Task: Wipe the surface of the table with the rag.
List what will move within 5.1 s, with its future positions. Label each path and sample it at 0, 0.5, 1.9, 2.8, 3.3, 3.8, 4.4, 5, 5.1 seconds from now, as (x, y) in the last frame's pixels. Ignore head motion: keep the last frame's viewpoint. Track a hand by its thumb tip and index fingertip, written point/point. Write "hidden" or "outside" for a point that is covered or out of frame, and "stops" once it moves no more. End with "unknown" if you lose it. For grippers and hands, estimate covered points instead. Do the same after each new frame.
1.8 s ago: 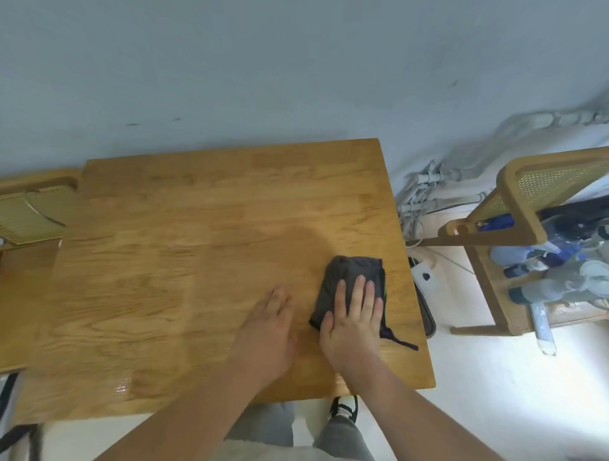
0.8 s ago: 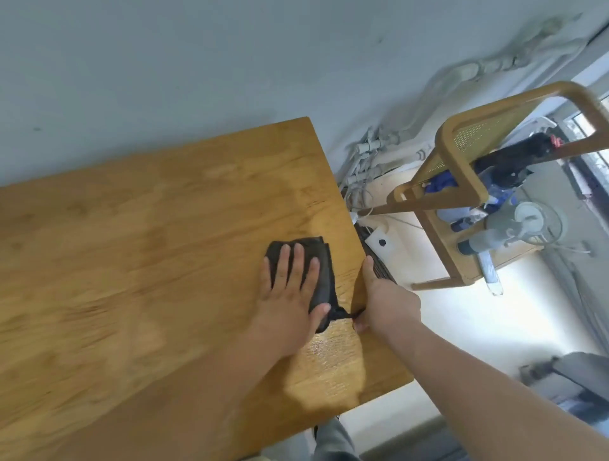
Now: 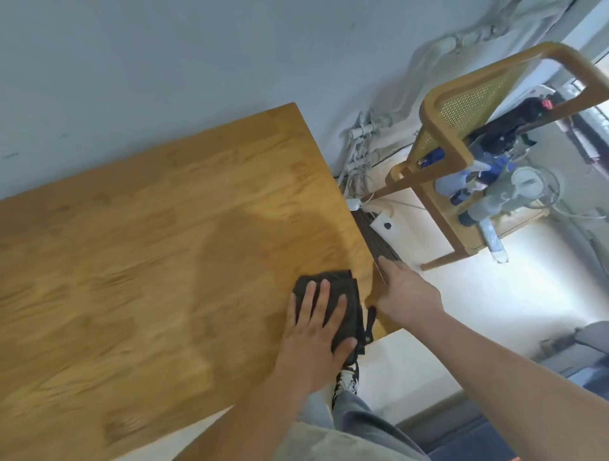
gray and green rag: (327, 314) (333, 342) (300, 271) (273, 325) (247, 262) (313, 240) (265, 155) (267, 116) (269, 118)
left hand: (351, 336)/(340, 298) (330, 314)/(327, 306) (318, 278)/(305, 245) (305, 330)/(284, 305) (266, 270)/(255, 242) (310, 260)/(324, 237) (273, 170)/(279, 148) (282, 122)/(279, 104) (287, 127)/(282, 108)
right hand: (378, 296)/(377, 260) (388, 298)/(385, 312) (377, 298)/(368, 272) (364, 281)/(362, 272) (338, 247)/(328, 226) (321, 176)/(321, 171) (309, 156)/(317, 154) (313, 168)/(314, 153) (312, 167)/(315, 152)

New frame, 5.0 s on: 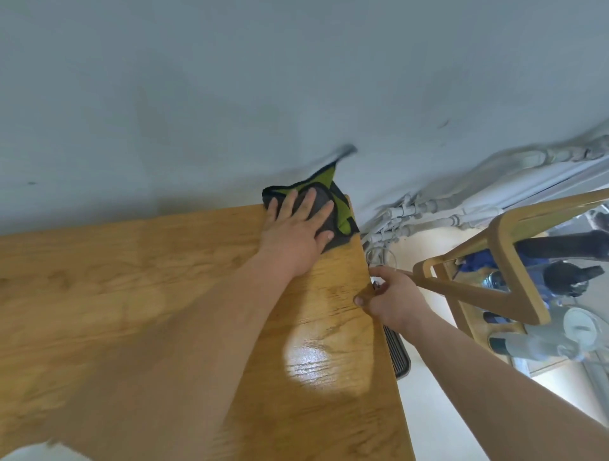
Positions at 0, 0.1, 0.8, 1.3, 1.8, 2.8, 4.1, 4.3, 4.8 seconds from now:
gray and green rag: (311, 214) (314, 218) (202, 234) (167, 232) (212, 244) outside outside (48, 448) (123, 327)
left hand: (330, 229)/(330, 200) (335, 238)/(333, 208) (224, 247)/(218, 217) (192, 249)/(189, 218) (230, 265)/(231, 231) outside outside outside/(74, 429) (138, 352)/(140, 312)
right hand: (357, 300)/(361, 273) (357, 301)/(362, 273) (304, 312)/(311, 273) (277, 335)/(284, 278) (277, 340)/(284, 277) outside outside outside/(213, 442) (238, 366)/(237, 339)

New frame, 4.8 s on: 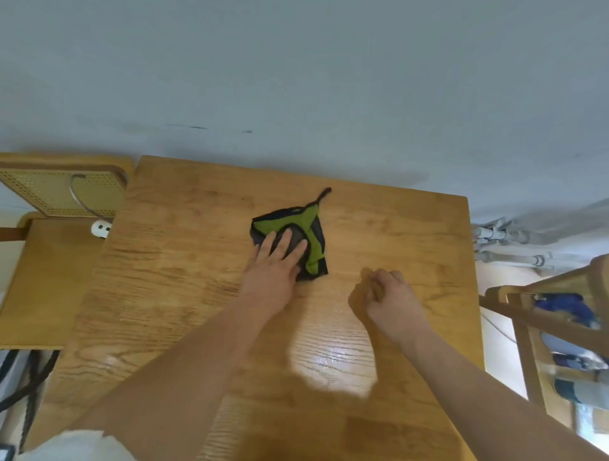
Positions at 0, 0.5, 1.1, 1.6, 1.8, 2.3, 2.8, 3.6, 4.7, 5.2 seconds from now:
gray and green rag: (290, 243) (302, 200) (208, 199) (123, 264) (108, 263) (191, 237) (198, 260) (119, 282) (217, 437) (204, 433)
left hand: (296, 263)/(303, 237) (309, 219)/(315, 196) (212, 222)/(220, 200) (118, 293)/(134, 266) (105, 294)/(112, 259) (113, 283)/(120, 253) (124, 286)/(134, 258) (29, 352)/(39, 318) outside/(154, 437) outside/(228, 417)
right hand: (371, 293)/(368, 276) (358, 251)/(359, 232) (261, 266)/(266, 251) (151, 285)/(160, 268) (113, 293)/(120, 257) (172, 258)/(183, 232) (164, 291)/(184, 262) (78, 322)/(99, 290) outside/(185, 436) outside/(252, 447)

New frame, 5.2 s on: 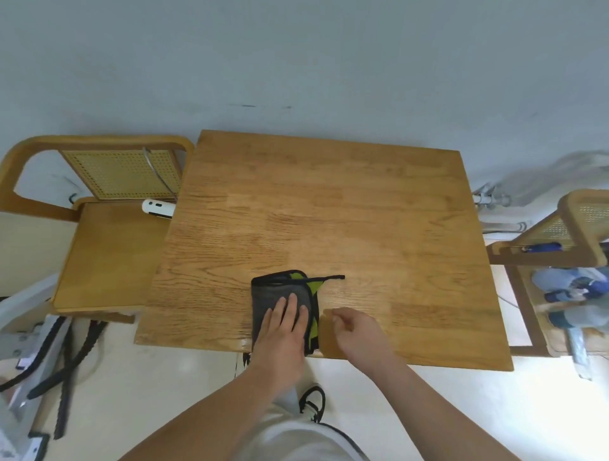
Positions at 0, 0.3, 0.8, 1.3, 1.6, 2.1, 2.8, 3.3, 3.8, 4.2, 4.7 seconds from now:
gray and green rag: (285, 312) (252, 264) (215, 177) (216, 134) (239, 132) (242, 133) (291, 142) (362, 145) (348, 146) (343, 145) (416, 151)
left hand: (301, 335)/(301, 300) (277, 283)/(263, 251) (235, 191)/(227, 167) (231, 143)/(226, 124) (247, 128)/(244, 134) (248, 129)/(244, 136) (294, 138)/(293, 131) (372, 147)/(370, 140) (359, 141)/(352, 146) (346, 140)/(339, 144) (429, 156)/(426, 144)
right hand: (335, 318)/(325, 315) (304, 264)/(299, 268) (270, 185)/(274, 175) (276, 161)/(285, 136) (279, 162)/(287, 131) (277, 162)/(296, 132) (327, 156)/(337, 143) (380, 173)/(391, 156) (380, 177)/(393, 153) (380, 176)/(393, 154) (440, 185)/(450, 174)

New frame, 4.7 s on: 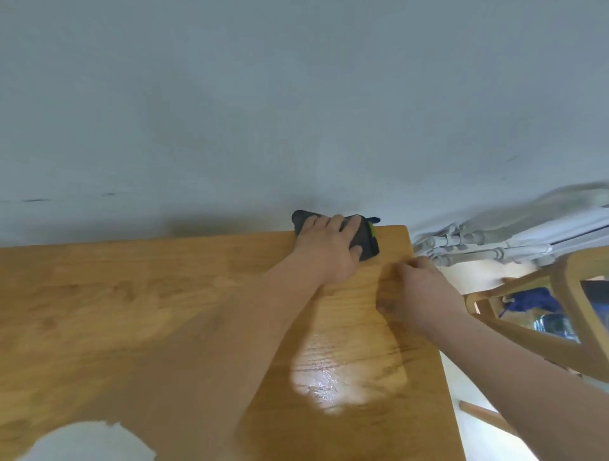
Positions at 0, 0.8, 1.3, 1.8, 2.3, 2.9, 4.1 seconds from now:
gray and green rag: (339, 234) (402, 230) (431, 323) (402, 253) (427, 350) (433, 390) outside
left hand: (358, 247)/(355, 217) (426, 253)/(413, 245) (420, 332)/(438, 296) (378, 349)/(361, 283) (378, 353)/(361, 286) (407, 410)/(408, 363) outside
right hand: (377, 303)/(393, 273) (475, 310)/(466, 294) (452, 340)/(447, 327) (397, 245)/(422, 242) (424, 350)/(431, 331) (436, 380)/(439, 360) outside

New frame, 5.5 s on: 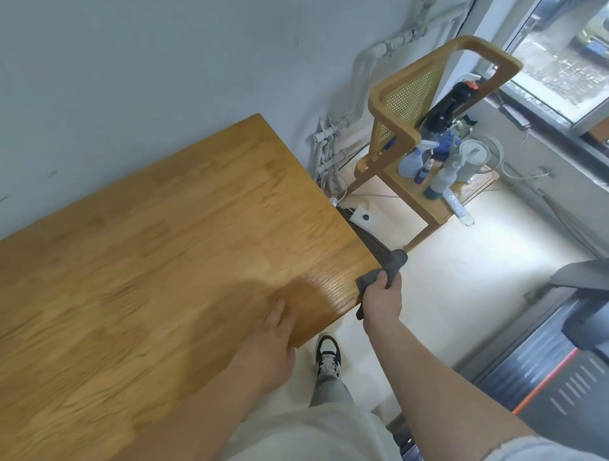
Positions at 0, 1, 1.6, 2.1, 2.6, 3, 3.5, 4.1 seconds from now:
gray and green rag: (380, 276) (329, 321) (209, 403) (194, 420) outside outside outside outside
left hand: (293, 342)/(294, 307) (205, 390)/(215, 355) (131, 441)/(146, 418) outside outside outside outside outside
right hand: (386, 275)/(387, 272) (337, 304)/(336, 313) (205, 392)/(234, 391) (200, 395)/(223, 408) (129, 450)/(159, 459) outside outside (29, 455)/outside

